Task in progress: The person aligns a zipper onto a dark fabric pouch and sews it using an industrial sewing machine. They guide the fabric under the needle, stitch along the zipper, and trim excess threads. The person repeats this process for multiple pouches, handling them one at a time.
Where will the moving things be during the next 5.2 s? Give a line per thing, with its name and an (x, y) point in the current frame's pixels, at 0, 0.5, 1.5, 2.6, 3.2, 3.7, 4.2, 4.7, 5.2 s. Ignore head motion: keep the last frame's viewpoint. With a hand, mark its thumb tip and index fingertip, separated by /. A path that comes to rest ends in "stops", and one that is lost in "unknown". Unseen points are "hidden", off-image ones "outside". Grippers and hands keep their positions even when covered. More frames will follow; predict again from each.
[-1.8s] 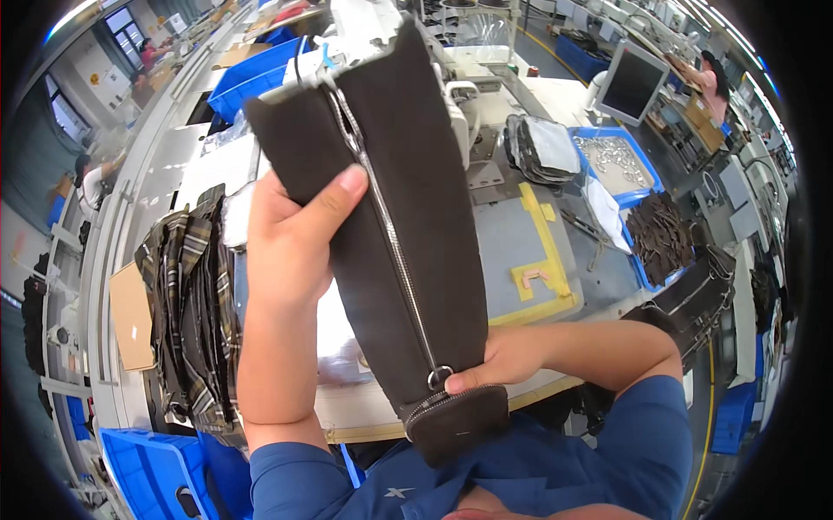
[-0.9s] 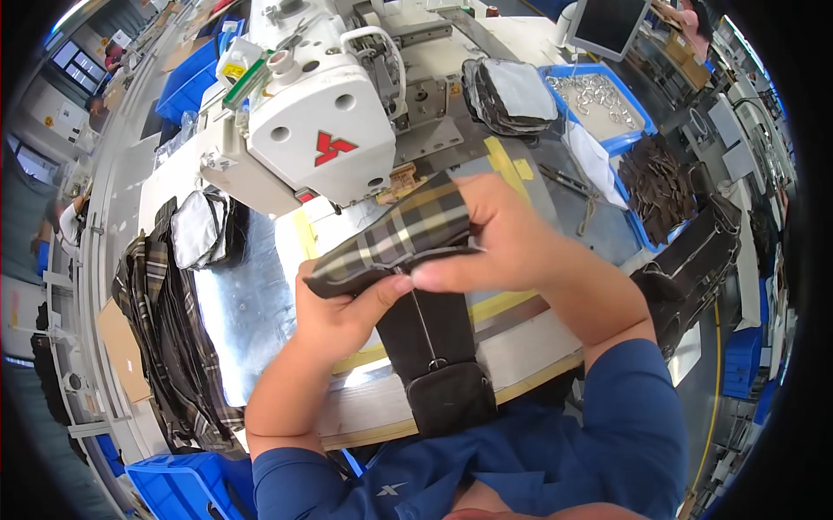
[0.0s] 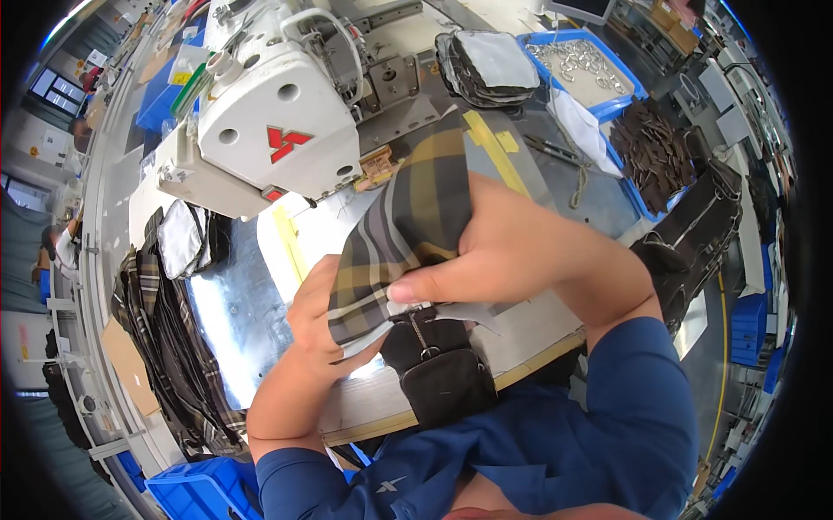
long dark zippered pouch panel with plaid lining: (410, 266) (404, 260) (411, 266) (405, 326) (417, 352) (393, 349) (381, 350) (381, 340) (397, 356)
left hand: (405, 308)/(396, 279) (382, 316)/(397, 311) (404, 321)/(415, 307) (375, 308)/(376, 316) (395, 324)/(398, 333) (386, 325)/(379, 316) (359, 387)/(344, 346) (354, 354)/(354, 347) (354, 371)/(364, 323)
right hand: (403, 297)/(392, 256) (392, 292)/(381, 263) (413, 289)/(387, 263) (427, 269)/(401, 249) (422, 297)/(406, 289) (428, 323)/(399, 300) (416, 350)/(400, 346) (420, 360)/(410, 345) (408, 344)/(402, 323)

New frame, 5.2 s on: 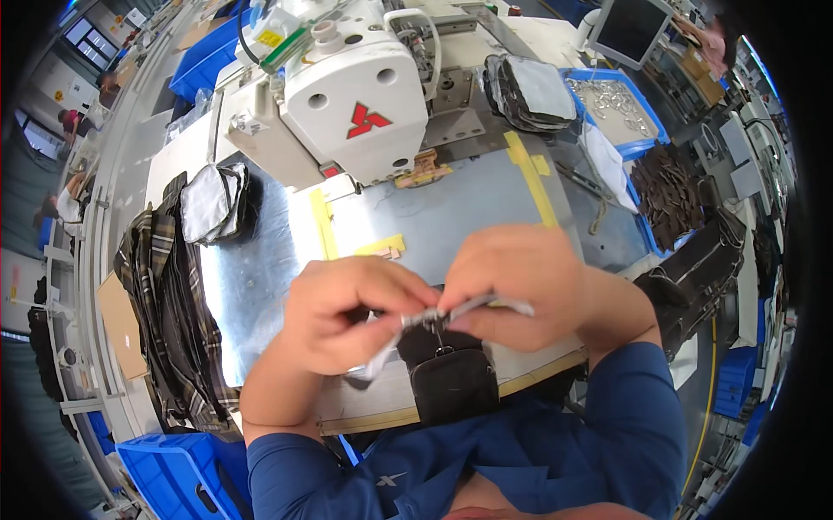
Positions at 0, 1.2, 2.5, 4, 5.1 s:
long dark zippered pouch panel with plaid lining: (437, 338) (421, 340) (457, 298) (455, 283) (452, 278)
left hand: (393, 349)/(407, 304) (462, 288)/(456, 267) (449, 272)/(428, 208) (450, 281)/(433, 204) (436, 277)/(416, 205)
right hand: (449, 327)/(448, 306) (463, 271)/(469, 266) (439, 197)/(457, 194) (440, 261)/(439, 215) (447, 210)/(458, 190)

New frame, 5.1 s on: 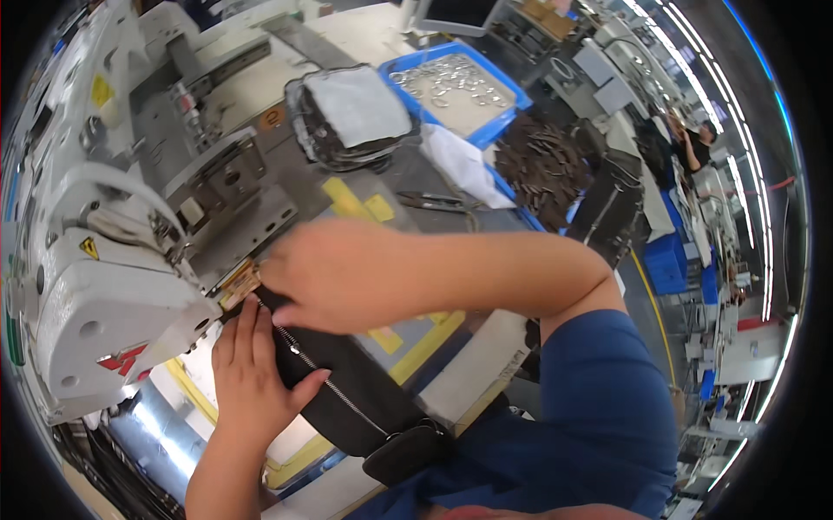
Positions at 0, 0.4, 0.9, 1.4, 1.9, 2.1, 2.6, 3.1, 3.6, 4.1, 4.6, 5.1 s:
small dark brown fabric tab: hidden (510, 151) (334, 211) (269, 298) (273, 301) (274, 302) (277, 302) (270, 302) hidden hidden hidden hidden
left hand: (318, 375)/(260, 312) (317, 367)/(268, 307) (326, 372)/(285, 321) (332, 377)/(298, 334) (333, 378)/(299, 331) (332, 378)/(292, 329) (329, 375)/(274, 318) (327, 375)/(274, 315) (321, 363)/(265, 321) (319, 365)/(262, 329) (314, 366)/(257, 326) (301, 374)/(248, 327)
right hand: (291, 321)/(296, 285) (507, 156)/(513, 148) (359, 206)/(358, 197) (304, 316)/(290, 308) (309, 311)/(296, 306) (302, 310)/(289, 304) (302, 309)/(288, 301) (305, 318)/(299, 304) (289, 316)/(281, 303) (283, 322)/(281, 308) (283, 329)/(281, 313) (275, 339)/(272, 321)

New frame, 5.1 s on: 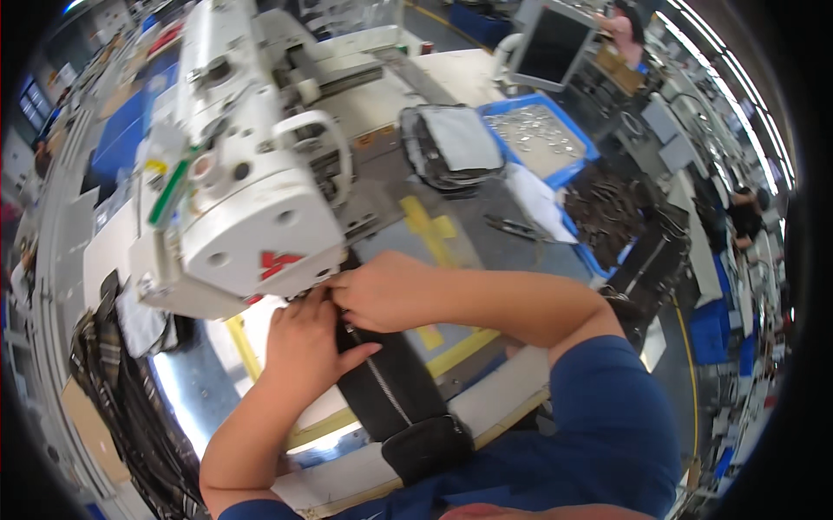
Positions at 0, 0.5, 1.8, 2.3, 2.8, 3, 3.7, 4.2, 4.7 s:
long dark zippered pouch panel with plaid lining: (380, 370) (397, 363) (399, 361) (401, 360) (401, 356) (399, 356) (397, 355) (380, 367) (381, 368)
left hand: (367, 353)/(329, 304) (382, 358)/(351, 296) (391, 358)/(368, 300) (391, 362)/(361, 300) (393, 360)/(360, 292) (391, 360)/(359, 292) (380, 353)/(355, 291) (366, 341)/(333, 290) (366, 339)/(334, 297)
right hand: (351, 319)/(352, 304) (397, 275)/(385, 260) (381, 286)/(368, 280) (375, 291)/(370, 285) (365, 269)/(365, 264) (379, 285)/(366, 275) (372, 288)/(372, 281) (358, 290)/(352, 284) (360, 296)/(355, 290)

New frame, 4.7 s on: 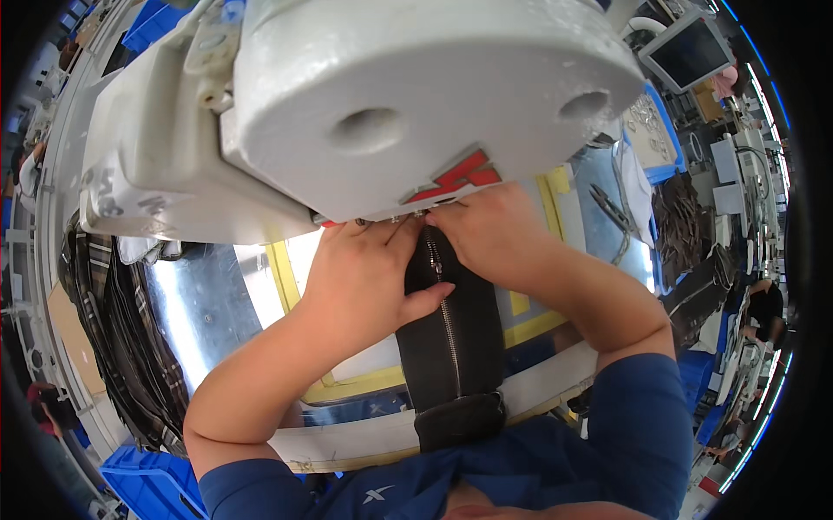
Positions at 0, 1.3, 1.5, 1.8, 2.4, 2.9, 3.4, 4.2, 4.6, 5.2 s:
small zippered pocket with white backing: (604, 111) (604, 111) (604, 111) (604, 111) (604, 111) (604, 111) (604, 111) (604, 111) (604, 111) (633, 98)
left hand: (441, 286)/(414, 225) (449, 322)/(401, 219) (448, 320)/(400, 219) (446, 315)/(397, 220) (445, 308)/(393, 212) (443, 312)/(400, 209) (443, 318)/(401, 210) (440, 317)/(401, 211) (438, 317)/(400, 208) (433, 321)/(392, 205)
right hand: (444, 231)/(438, 222) (426, 286)/(427, 216) (427, 283)/(428, 214) (427, 278)/(429, 209) (425, 267)/(424, 200) (423, 276)/(426, 201) (426, 283)/(428, 205) (426, 281)/(427, 203) (425, 279)/(430, 224) (539, 142)/(544, 137)

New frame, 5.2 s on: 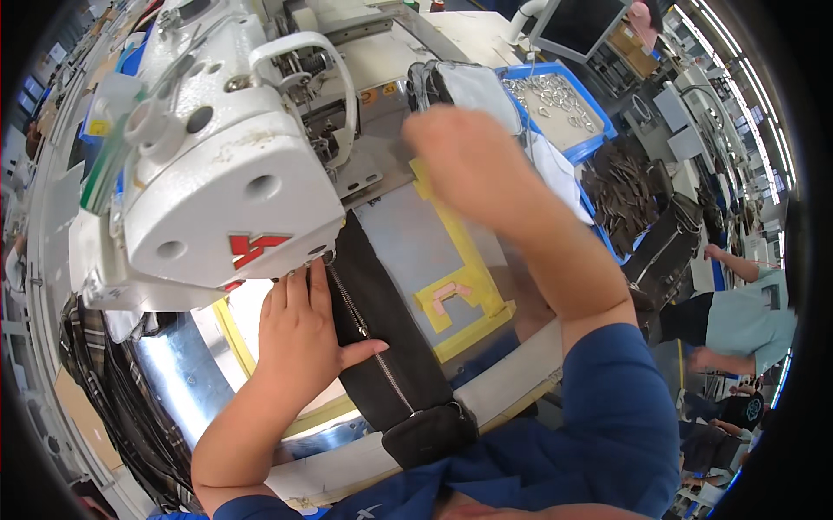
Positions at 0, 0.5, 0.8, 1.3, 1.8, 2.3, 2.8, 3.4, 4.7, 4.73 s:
long dark zippered pouch panel with plaid lining: (380, 348) (377, 389) stops
small zippered pocket with white backing: (471, 94) (417, 152) (298, 342) (332, 336) (320, 335) (317, 336) (321, 330) (326, 334) (339, 313) (341, 312)
left hand: (377, 351)/(311, 258) (397, 369)/(332, 264) (337, 374)/(275, 316) (309, 314)/(309, 298) (318, 327)/(314, 308) (319, 328)/(316, 311) (320, 316)/(316, 306) (324, 315)/(321, 308) (299, 265)/(290, 249) (300, 266)/(290, 248)
right hand: (425, 165)/(430, 158) (477, 140)/(446, 119) (396, 314)/(369, 302) (356, 300)/(339, 288) (364, 310)/(353, 307) (365, 309)/(354, 307) (351, 301)/(345, 292) (345, 301)/(339, 297) (334, 243)/(340, 237) (334, 243)/(340, 236)

